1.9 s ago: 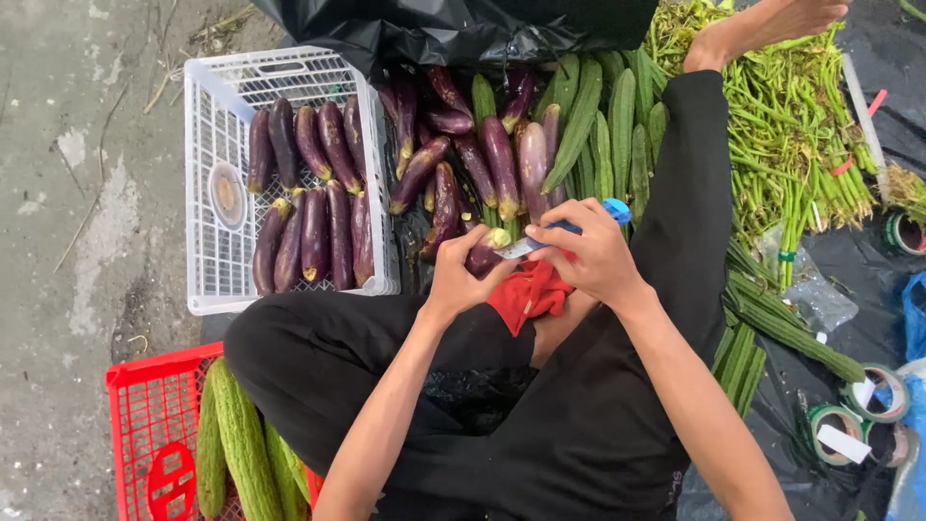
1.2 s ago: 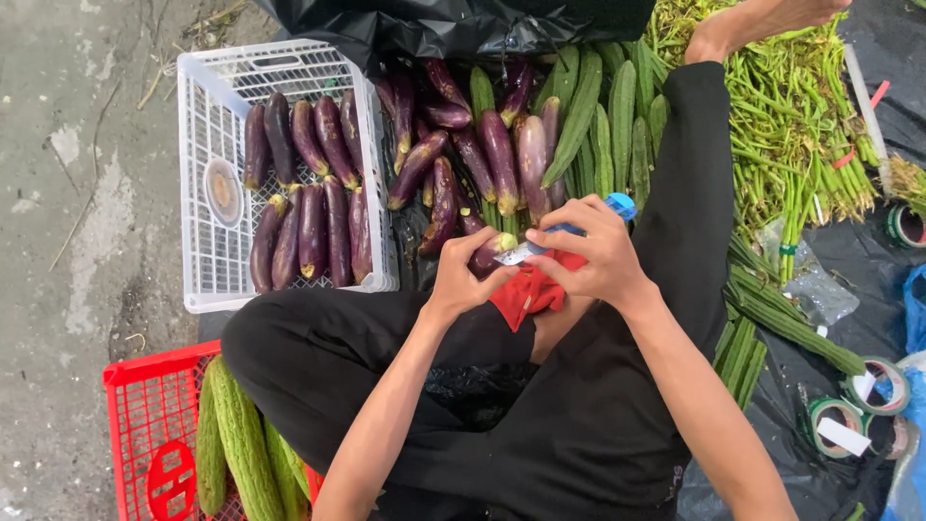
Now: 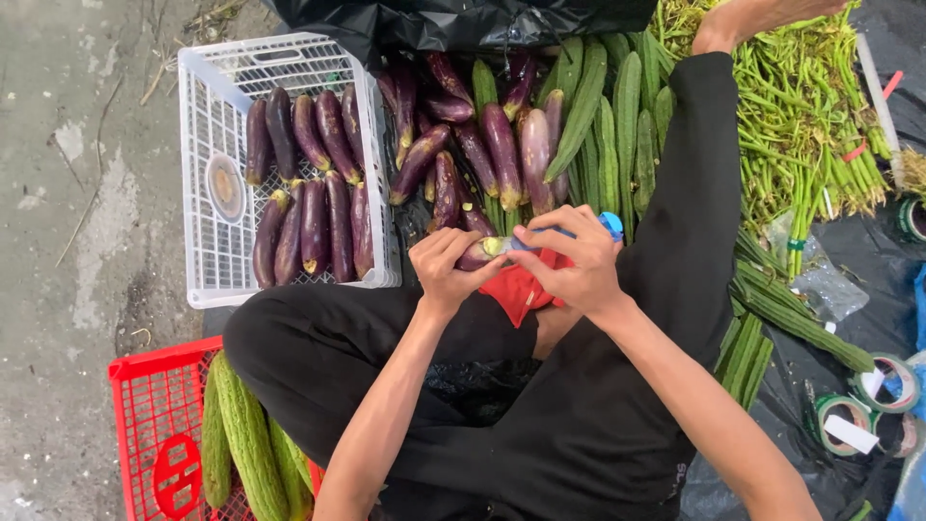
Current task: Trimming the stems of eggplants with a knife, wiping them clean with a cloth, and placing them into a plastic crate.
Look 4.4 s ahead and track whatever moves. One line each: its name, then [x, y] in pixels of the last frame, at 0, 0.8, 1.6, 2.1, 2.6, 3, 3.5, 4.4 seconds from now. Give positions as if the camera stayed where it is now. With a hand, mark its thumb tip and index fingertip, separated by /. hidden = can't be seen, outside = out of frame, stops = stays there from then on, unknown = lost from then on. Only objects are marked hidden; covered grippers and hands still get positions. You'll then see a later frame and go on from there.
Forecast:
short purple eggplant: [477, 255] [483, 250] [491, 245] [493, 248] [495, 247] [487, 246] [486, 259] [499, 252]
blue-handled knife: [550, 239] [559, 235] [580, 232] [592, 221] [583, 219] [574, 220] [546, 239] [543, 289]
red cloth: [524, 288] [524, 288] [524, 288] [524, 288] [524, 288] [524, 288] [524, 288] [550, 233]
left hand: [502, 247]/[478, 243] [515, 248]/[489, 233] [517, 244]/[494, 249] [518, 248]/[494, 259] [521, 248]/[498, 257] [512, 243]/[496, 249] [516, 268]/[504, 256] [525, 253]/[507, 243]
right hand: [509, 246]/[518, 239] [517, 248]/[507, 237] [560, 207]/[563, 200] [584, 201]/[611, 147] [570, 212]/[594, 150] [556, 221]/[562, 188] [551, 245]/[546, 208] [621, 169]/[602, 194]

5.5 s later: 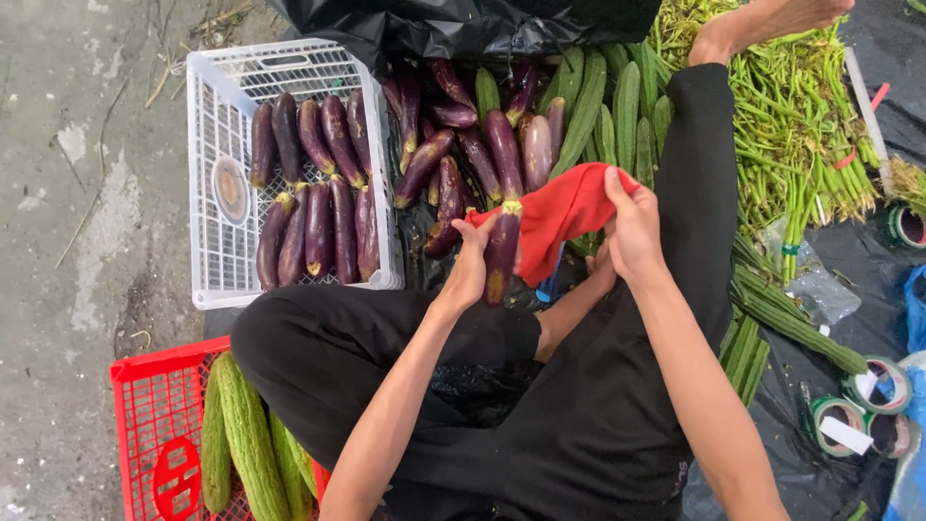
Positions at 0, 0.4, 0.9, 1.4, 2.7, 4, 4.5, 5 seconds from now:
short purple eggplant: [501, 255] [513, 248] [484, 229] [477, 223] [483, 232] [502, 242] [501, 244] [521, 261]
red cloth: [557, 214] [536, 251] [532, 266] [526, 266] [523, 263] [540, 235] [528, 248] [549, 226]
left hand: [459, 212]/[512, 209] [512, 227]/[525, 218] [507, 231]/[487, 196] [482, 218]/[468, 192] [488, 231]/[478, 212] [517, 258]/[502, 229] [514, 257]/[499, 231] [538, 282]/[529, 247]
right hand: [614, 174]/[595, 176] [547, 227]/[542, 225] [543, 284]/[549, 273] [532, 293]/[549, 285] [519, 260]/[533, 263] [556, 203]/[552, 186] [517, 237]/[533, 198] [582, 199]/[589, 182]

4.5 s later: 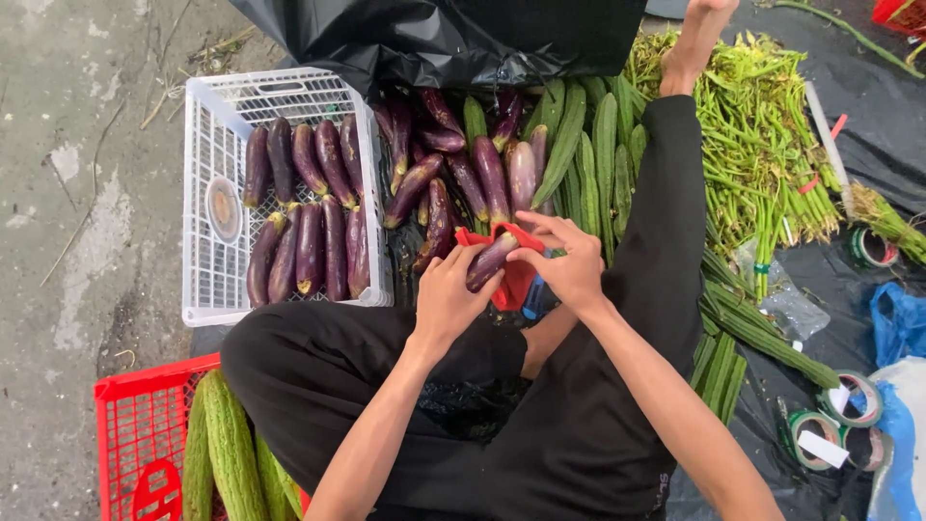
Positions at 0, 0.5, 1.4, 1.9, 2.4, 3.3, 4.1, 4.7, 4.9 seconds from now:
short purple eggplant: [489, 262] [508, 278] [455, 267] [469, 277] [483, 301] [500, 292] [512, 304] [588, 362] [601, 381]
red cloth: [515, 265] [534, 244] [525, 263] [526, 263] [493, 259] [496, 261] [505, 264] [550, 310] [539, 334]
left hand: [502, 275]/[487, 249] [525, 298]/[516, 264] [455, 259]/[476, 274] [480, 280]/[490, 271] [454, 246]/[504, 301] [519, 321]/[497, 292] [521, 331]/[502, 301] [592, 345]/[610, 341] [606, 368]/[623, 359]
right hand: [505, 256]/[519, 218] [566, 219]/[571, 204] [568, 224]/[559, 208] [568, 223]/[559, 210] [496, 303]/[487, 261] [522, 284]/[531, 265] [542, 288]/[527, 262] [565, 287]/[552, 272] [561, 299]/[551, 293]

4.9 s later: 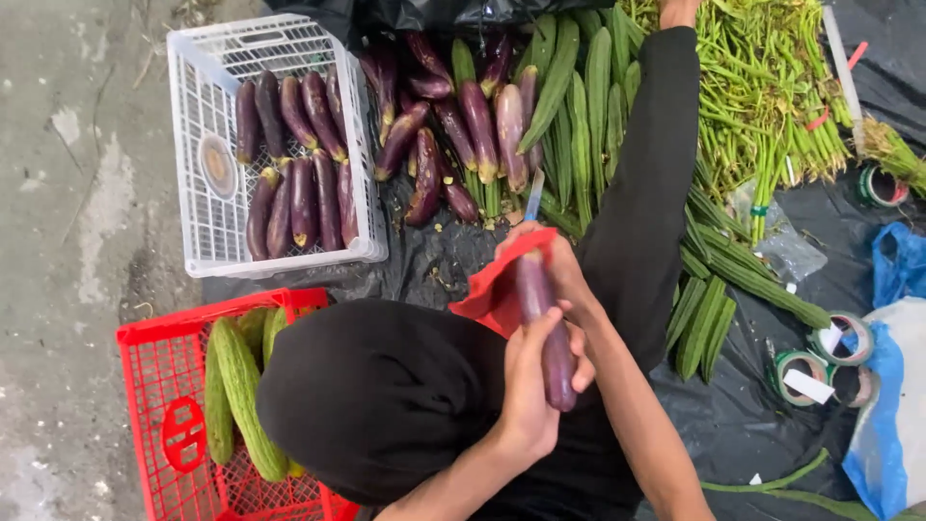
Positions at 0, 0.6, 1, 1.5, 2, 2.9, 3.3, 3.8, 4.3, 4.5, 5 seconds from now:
short purple eggplant: [546, 330] [531, 363] [533, 377] [491, 299] [486, 279] [508, 271] [482, 257] [490, 286] [489, 291] [484, 279] [310, 124]
red cloth: [499, 287] [528, 282] [522, 287] [451, 244] [462, 255] [479, 250] [536, 239] [481, 254] [500, 255] [485, 240] [471, 239]
left hand: [549, 317]/[569, 308] [538, 342]/[563, 342] [541, 381]/[567, 364] [496, 272]/[504, 286] [501, 281]/[485, 287] [514, 297]/[499, 268] [494, 279]/[478, 260] [504, 298]/[486, 267] [509, 304]/[513, 274] [506, 283]/[486, 273] [334, 142]/[302, 131]
right hand: [520, 252]/[511, 246] [562, 280]/[553, 247] [556, 310]/[630, 224] [485, 234]/[502, 195] [489, 248]/[487, 209] [528, 228]/[515, 201] [542, 226]/[546, 201] [493, 246]/[512, 204] [580, 224]/[553, 260] [543, 198]/[512, 220] [480, 219]/[471, 225]

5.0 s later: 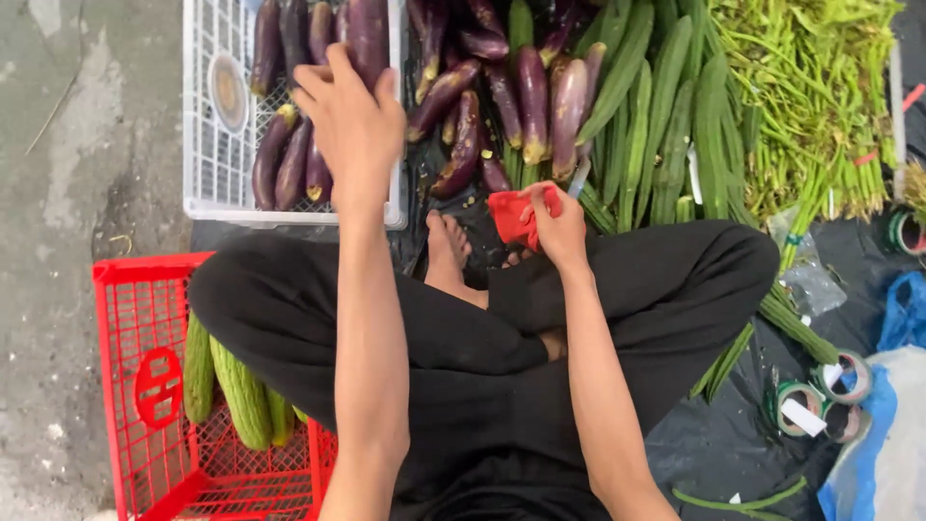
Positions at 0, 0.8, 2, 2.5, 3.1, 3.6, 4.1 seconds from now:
short purple eggplant: [366, 51] [363, 162] stops
red cloth: [519, 214] [539, 216] [540, 227] stops
slender purple eggplant: [493, 174] [493, 174] hidden hidden hidden hidden [492, 142]
left hand: [387, 75]/[348, 55] [457, 106]/[462, 83] [487, 164]/[488, 156] [530, 172]/[531, 156] [537, 208]/[557, 144] [491, 176]/[488, 153] [500, 172]/[486, 159]
right hand: [535, 193]/[523, 199] [497, 234]/[500, 224] [583, 345]/[573, 322] [571, 229]/[574, 215] [545, 185]/[556, 187] [804, 245]/[762, 150] [558, 199]/[553, 173]

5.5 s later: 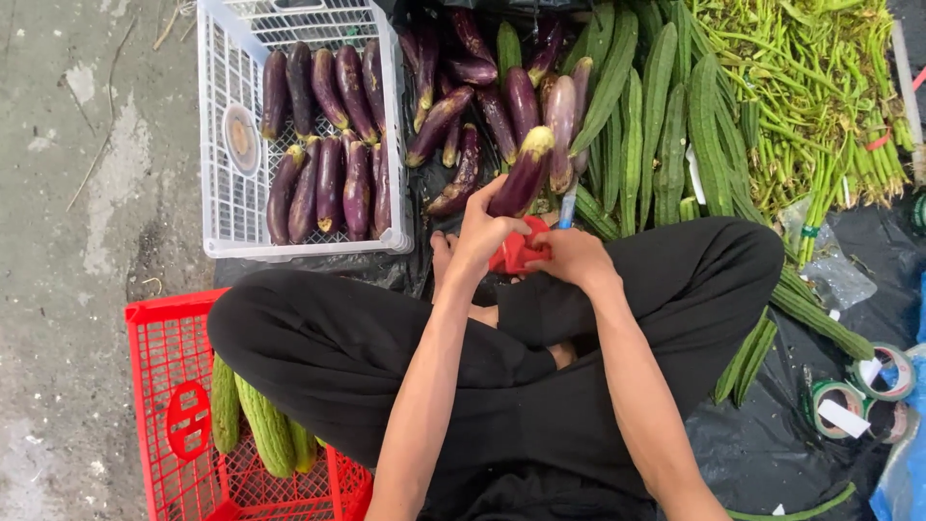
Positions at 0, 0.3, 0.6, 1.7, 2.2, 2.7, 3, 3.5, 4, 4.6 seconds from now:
red cloth: [521, 247] [602, 189] [620, 186] [667, 204] [659, 205] [678, 219] [692, 217] [638, 201] stops
slender purple eggplant: [522, 175] [531, 179] [569, 208] [594, 247] [595, 236] [593, 263] [612, 259] [585, 237] [595, 249] [589, 251]
left hand: [530, 234]/[531, 190] [505, 232]/[507, 211] [528, 246]/[531, 217] [598, 279]/[592, 261] [573, 256]/[575, 226] [610, 244]/[596, 269] [633, 280]/[619, 280] [587, 263]/[556, 242] [603, 278]/[577, 286] [591, 280]/[567, 246]
right hand: [535, 265]/[536, 252] [601, 210]/[598, 196] [644, 188]/[627, 190] [666, 193]/[665, 177] [686, 180]/[661, 176] [739, 198]/[703, 176] [713, 207]/[703, 222] [651, 166]/[628, 184] [654, 188]/[639, 187] [627, 180]/[631, 190]

